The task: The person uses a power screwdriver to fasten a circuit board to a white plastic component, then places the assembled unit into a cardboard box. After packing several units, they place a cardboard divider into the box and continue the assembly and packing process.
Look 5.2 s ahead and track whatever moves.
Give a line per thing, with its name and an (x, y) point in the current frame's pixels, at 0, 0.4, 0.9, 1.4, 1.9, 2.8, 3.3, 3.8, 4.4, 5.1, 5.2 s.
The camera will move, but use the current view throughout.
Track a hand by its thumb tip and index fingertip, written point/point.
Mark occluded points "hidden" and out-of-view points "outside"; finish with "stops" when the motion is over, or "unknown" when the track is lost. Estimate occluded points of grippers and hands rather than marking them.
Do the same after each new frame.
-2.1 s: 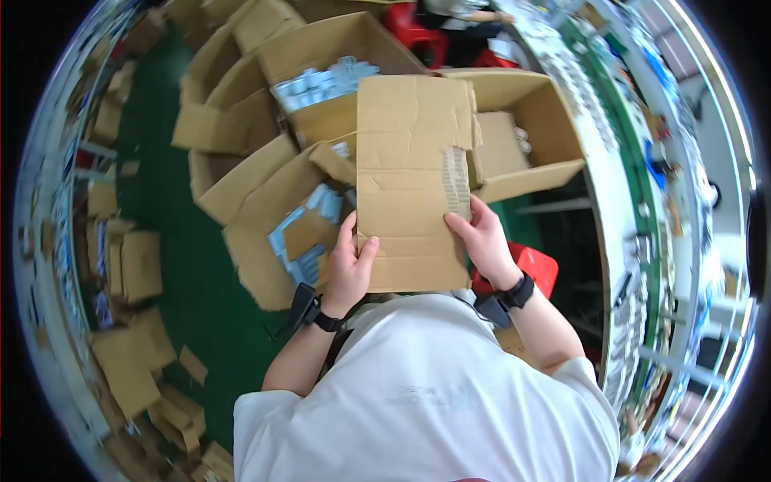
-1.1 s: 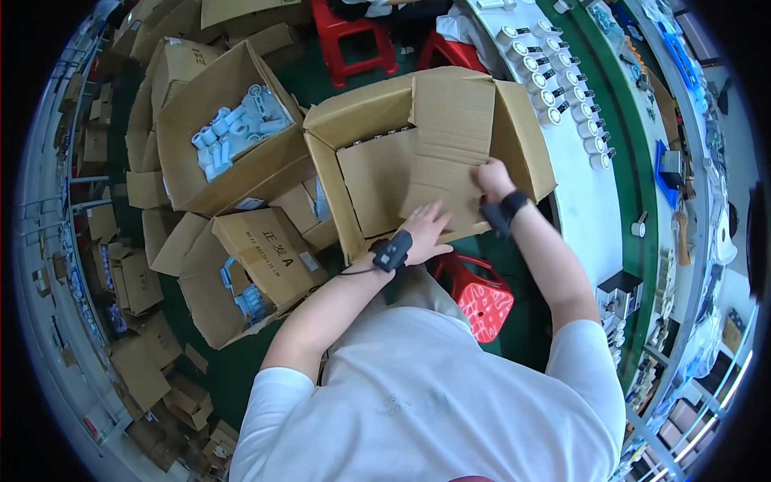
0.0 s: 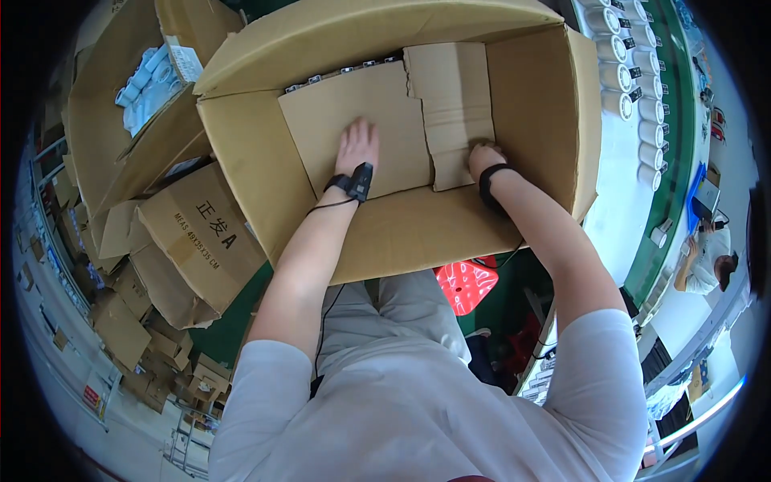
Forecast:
pair of white handheld fans: (652, 166) (652, 166) (652, 166) (652, 166) (652, 166) (652, 166) (643, 158) (656, 177) (458, 69) (464, 67) (464, 67)
left hand: (367, 147)/(365, 127) (443, 96)/(450, 56) (448, 100)/(449, 56) (409, 153)/(401, 128) unknown
right hand: (478, 161)/(482, 157) (445, 188)/(448, 191) (453, 173)/(454, 175) (509, 206)/(507, 188) (475, 342)/(476, 333) (579, 278)/(577, 273) (653, 158)/(651, 146) (641, 190)/(645, 176) (441, 77)/(451, 83) (631, 134)/(629, 129) (645, 133)/(645, 128)

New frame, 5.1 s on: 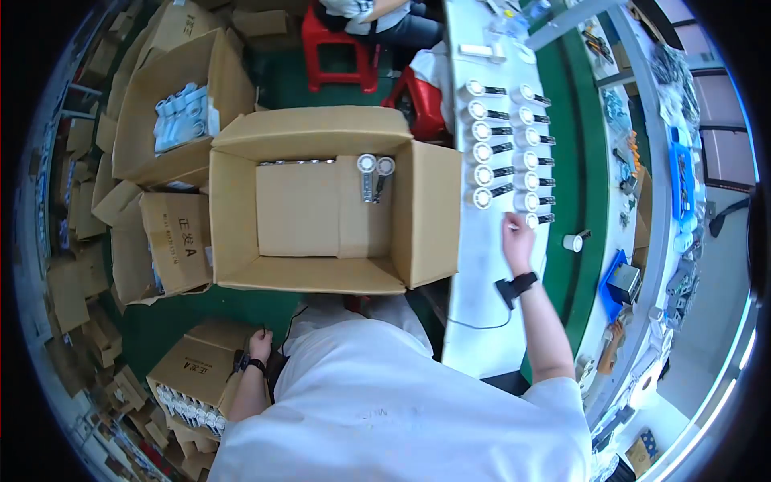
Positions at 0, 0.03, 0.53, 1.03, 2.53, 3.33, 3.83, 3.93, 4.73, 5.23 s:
pair of white handheld fans: (536, 210) (536, 210) (530, 213) (374, 230) (340, 171) stops
pair of white handheld fans: (536, 171) (536, 171) (536, 171) (536, 171) (536, 171) (531, 174) (433, 196) (348, 201) (327, 170) (302, 173)
left hand: (268, 334)/(267, 335) (271, 331)/(270, 332) (282, 341)/(281, 345) (262, 337)/(266, 343) (260, 343)/(264, 347) (280, 372)/(276, 378) (265, 358)/(266, 362) (258, 355)/(260, 359) (247, 377)/(247, 380) (255, 345)/(258, 349)
right hand: (491, 221)/(492, 217) (513, 221)/(515, 217) (536, 229)/(537, 221) (374, 256)/(385, 253) (509, 206)/(511, 197) (533, 191)/(533, 184) (422, 219)/(425, 212) (343, 220)/(352, 220) (313, 178)/(325, 176) (489, 198)/(491, 188)

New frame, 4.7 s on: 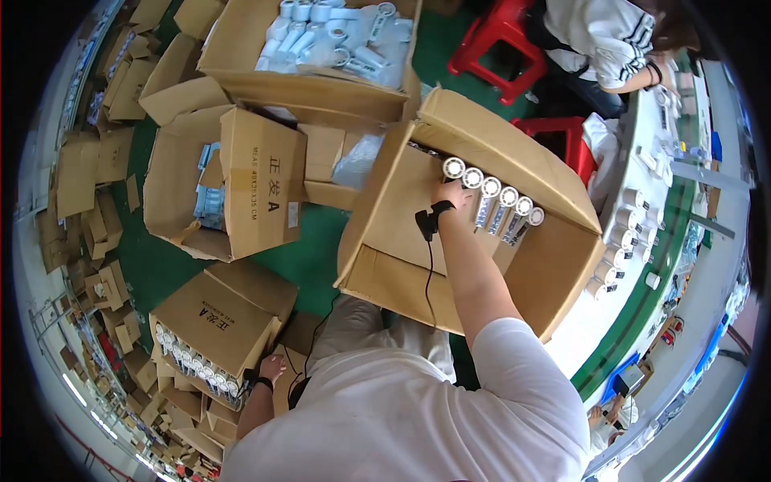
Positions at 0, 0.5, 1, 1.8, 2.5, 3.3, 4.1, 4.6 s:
pair of white handheld fans: (605, 281) (605, 281) (590, 266) (423, 185) (411, 165) stops
left hand: (280, 357)/(280, 361) (306, 331)/(308, 336) (325, 362)/(324, 364) (292, 351)/(296, 351) (285, 365)/(287, 366) (288, 372)/(289, 375) (329, 299)/(330, 299) (386, 303)/(376, 293)
right hand: (444, 181)/(455, 184) (603, 290)/(607, 282) (592, 281)/(594, 271) (399, 190)/(407, 199) (394, 173)/(412, 172) (390, 178)/(404, 149) (519, 321)/(512, 313) (447, 379)/(443, 376)

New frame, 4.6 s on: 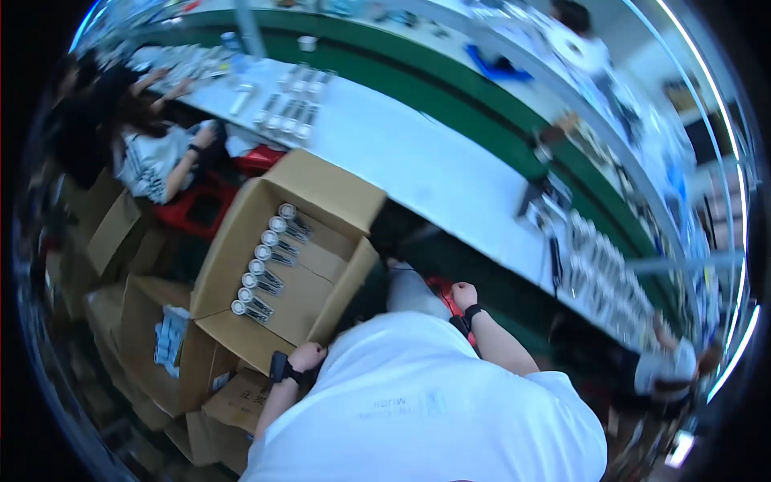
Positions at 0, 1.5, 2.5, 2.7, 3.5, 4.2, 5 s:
red plastic stool: (445, 299) (447, 288) (490, 277) stops
large taped cardboard box: hidden hidden (539, 352) (539, 352) (539, 352) (482, 423) (482, 430)
left hand: (324, 348)/(322, 352) (440, 287)/(433, 283) (398, 273)/(395, 269) (413, 258)/(411, 255) (419, 241)/(416, 234) (502, 312)/(506, 311) (506, 316)/(508, 315)
right hand: (455, 290)/(453, 294) (501, 290)/(502, 285) (501, 303)/(502, 299) (506, 322)/(504, 318) (503, 307)/(504, 306) (454, 360)/(457, 360) (452, 358)/(454, 358)

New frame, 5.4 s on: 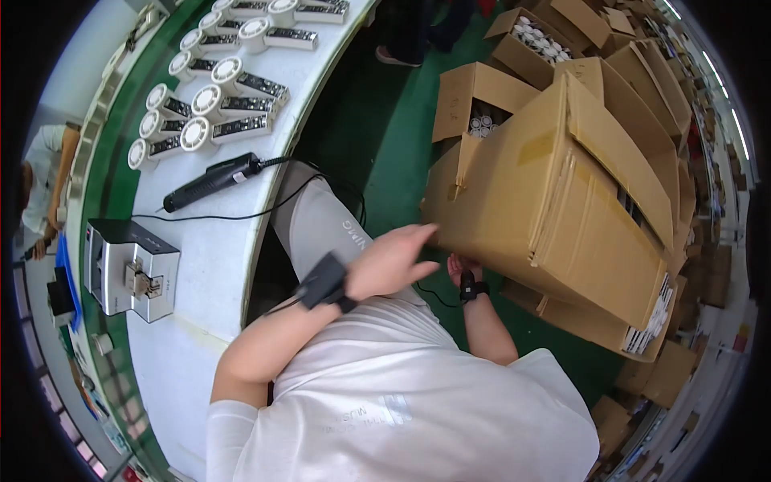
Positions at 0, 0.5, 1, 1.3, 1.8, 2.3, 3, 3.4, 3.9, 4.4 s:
large taped cardboard box: (560, 205) (562, 200) (559, 184) (561, 234) stops
black power screwdriver: (212, 182) (212, 182) (212, 182) (212, 182) (227, 173) (220, 159) (353, 138) (436, 147) (420, 101) (416, 60)
left hand: (433, 266)/(432, 227) (509, 260)/(527, 194) (498, 245)/(512, 183) (431, 279)/(438, 236) (213, 201)/(216, 176) (200, 190)/(187, 158) (282, 307)/(267, 274) (106, 312)/(109, 291) (95, 296)/(103, 271) (118, 310)/(121, 289)
right hand: (464, 253)/(461, 251) (483, 250)/(480, 249) (466, 237)/(464, 236) (405, 210)/(401, 209) (278, 261)/(280, 264) (336, 162)/(338, 156) (340, 137)/(318, 92) (417, 139)/(399, 101) (391, 95)/(392, 83) (387, 35)/(388, 33)

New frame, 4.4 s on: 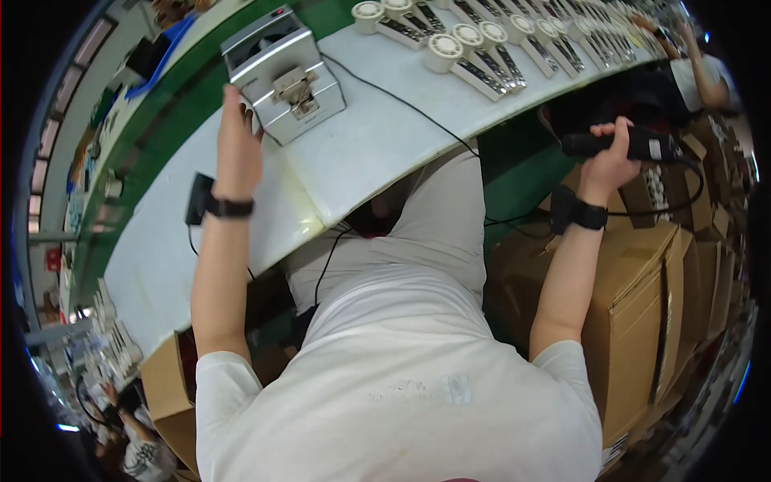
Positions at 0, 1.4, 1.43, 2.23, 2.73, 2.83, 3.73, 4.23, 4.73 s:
black power screwdriver: (620, 146) (651, 191) (650, 194) (583, 84) (543, 24) (543, 20) (563, 30) (563, 38) (542, 10)
left hand: (236, 96)/(247, 88) (425, 185)/(433, 174) (428, 195)/(440, 187) (296, 266)/(301, 239) (268, 100)/(219, 53) (268, 96)/(222, 51) (259, 155)/(221, 123) (280, 183)/(276, 178) (277, 184)/(274, 180)
right hand: (619, 119)/(619, 117) (658, 160)/(656, 157) (660, 163)/(656, 159) (621, 91)/(551, 33) (523, 16)/outside (523, 12)/outside (548, 10)/(551, 2) (547, 19)/(553, 11) outside

